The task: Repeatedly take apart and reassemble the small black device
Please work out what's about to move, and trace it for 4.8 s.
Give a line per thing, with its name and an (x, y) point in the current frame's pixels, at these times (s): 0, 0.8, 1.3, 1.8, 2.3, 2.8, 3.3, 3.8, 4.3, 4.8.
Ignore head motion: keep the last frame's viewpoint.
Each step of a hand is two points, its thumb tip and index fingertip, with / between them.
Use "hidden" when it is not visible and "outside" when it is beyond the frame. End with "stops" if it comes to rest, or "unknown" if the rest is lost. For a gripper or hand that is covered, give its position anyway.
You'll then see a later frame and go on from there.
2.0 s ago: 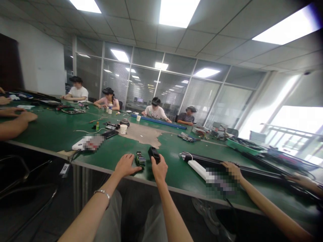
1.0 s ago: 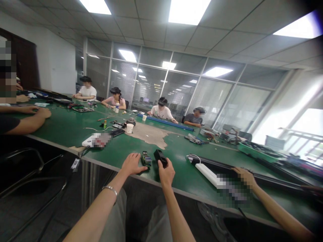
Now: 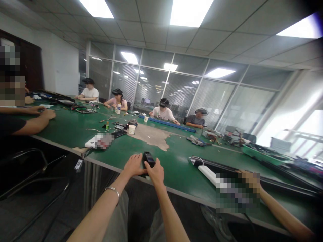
black plastic device cover: (149, 159) (164, 159) (163, 163) (160, 152) (152, 154) (149, 159) (147, 157) (161, 162) (161, 162) (150, 155)
right hand: (147, 163)/(156, 159) (164, 161)/(168, 160) (163, 167)/(170, 163) (161, 156)/(165, 153) (152, 157)/(156, 153) (149, 163)/(154, 159) (146, 159)/(150, 156) (161, 165)/(167, 161) (160, 165)/(167, 161) (149, 157)/(154, 153)

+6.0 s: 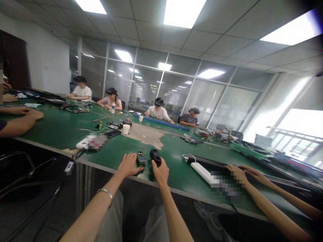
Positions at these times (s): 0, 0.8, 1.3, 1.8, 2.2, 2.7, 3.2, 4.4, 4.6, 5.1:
black plastic device cover: (155, 157) (153, 161) (145, 153) (142, 159) (142, 158) (154, 159) (152, 160) (141, 158) (141, 157) (155, 155)
left hand: (144, 169)/(139, 155) (144, 169)/(139, 158) (142, 167)/(139, 158) (139, 167)/(137, 152) (140, 166)/(137, 153) (144, 169)/(138, 156) (142, 167)/(139, 158) (138, 165)/(136, 152) (138, 165)/(136, 152) (144, 168)/(138, 156)
right hand: (154, 161)/(160, 157) (153, 165)/(159, 161) (145, 157)/(149, 153) (140, 163)/(147, 157) (142, 161)/(146, 157) (153, 162)/(158, 160) (152, 163)/(158, 159) (140, 162)/(145, 156) (140, 161)/(144, 157) (154, 157)/(160, 154)

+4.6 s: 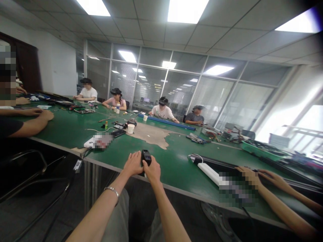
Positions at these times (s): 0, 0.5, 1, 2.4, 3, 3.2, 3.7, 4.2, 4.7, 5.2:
black plastic device cover: (146, 157) (160, 155) (161, 161) (147, 157) (148, 157) (149, 156) (159, 160) (159, 160) (151, 153) (148, 157)
right hand: (145, 161)/(149, 157) (159, 157)/(165, 154) (160, 164)/(168, 160) (147, 161)/(151, 155) (147, 163)/(152, 157) (148, 160)/(154, 155) (158, 163)/(165, 159) (159, 162)/(165, 158) (151, 155)/(155, 151) (147, 162)/(152, 157)

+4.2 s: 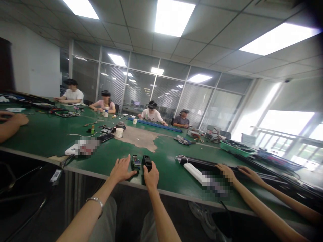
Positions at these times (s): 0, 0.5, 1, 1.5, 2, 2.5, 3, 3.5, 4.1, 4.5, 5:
black plastic device cover: (147, 163) (138, 156) (136, 161) (134, 160) (149, 157) (148, 164) (147, 163) (137, 157) (134, 162) (138, 158) (148, 162)
left hand: (136, 171)/(130, 155) (137, 171)/(129, 154) (134, 170)/(129, 154) (130, 169)/(130, 154) (136, 172)/(130, 154) (136, 172)/(130, 154) (135, 171)/(130, 154) (135, 170)/(129, 153) (130, 169)/(129, 153) (135, 170)/(129, 153) unknown
right hand: (147, 165)/(152, 161) (138, 159)/(143, 154) (134, 166)/(140, 160) (132, 166)/(137, 160) (148, 160)/(154, 156) (147, 167)/(154, 162) (147, 165)/(152, 160) (136, 161)/(140, 155) (133, 167)/(141, 159) (137, 161)/(143, 157) (148, 164)/(153, 160)

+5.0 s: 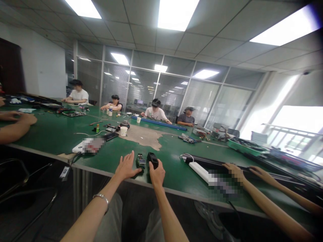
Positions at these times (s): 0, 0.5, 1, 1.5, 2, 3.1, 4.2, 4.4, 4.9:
black plastic device cover: (152, 160) (151, 161) (148, 155) (142, 157) (141, 158) (150, 158) (151, 161) (149, 154) (143, 155)
right hand: (152, 162)/(158, 159) (151, 165)/(158, 160) (148, 158)/(153, 154) (141, 160)/(146, 156) (140, 163)/(144, 160) (149, 160)/(157, 156) (151, 163)/(157, 159) (149, 157)/(155, 155) (141, 158)/(147, 154)

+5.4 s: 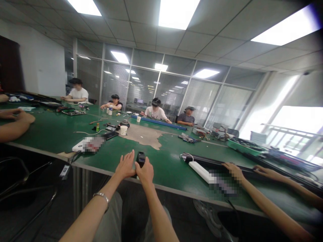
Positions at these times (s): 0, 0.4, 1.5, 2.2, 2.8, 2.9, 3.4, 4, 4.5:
black plastic device cover: (141, 159) (140, 159) (151, 161) (151, 156) (142, 155) (141, 156) (140, 160) (142, 156) (152, 162)
right hand: (138, 163)/(146, 158) (139, 163)/(146, 158) (149, 165)/(159, 160) (150, 159)/(156, 156) (141, 158)/(148, 153) (140, 159)/(145, 155) (138, 165)/(147, 159) (142, 159)/(148, 154) (151, 165)/(158, 161)

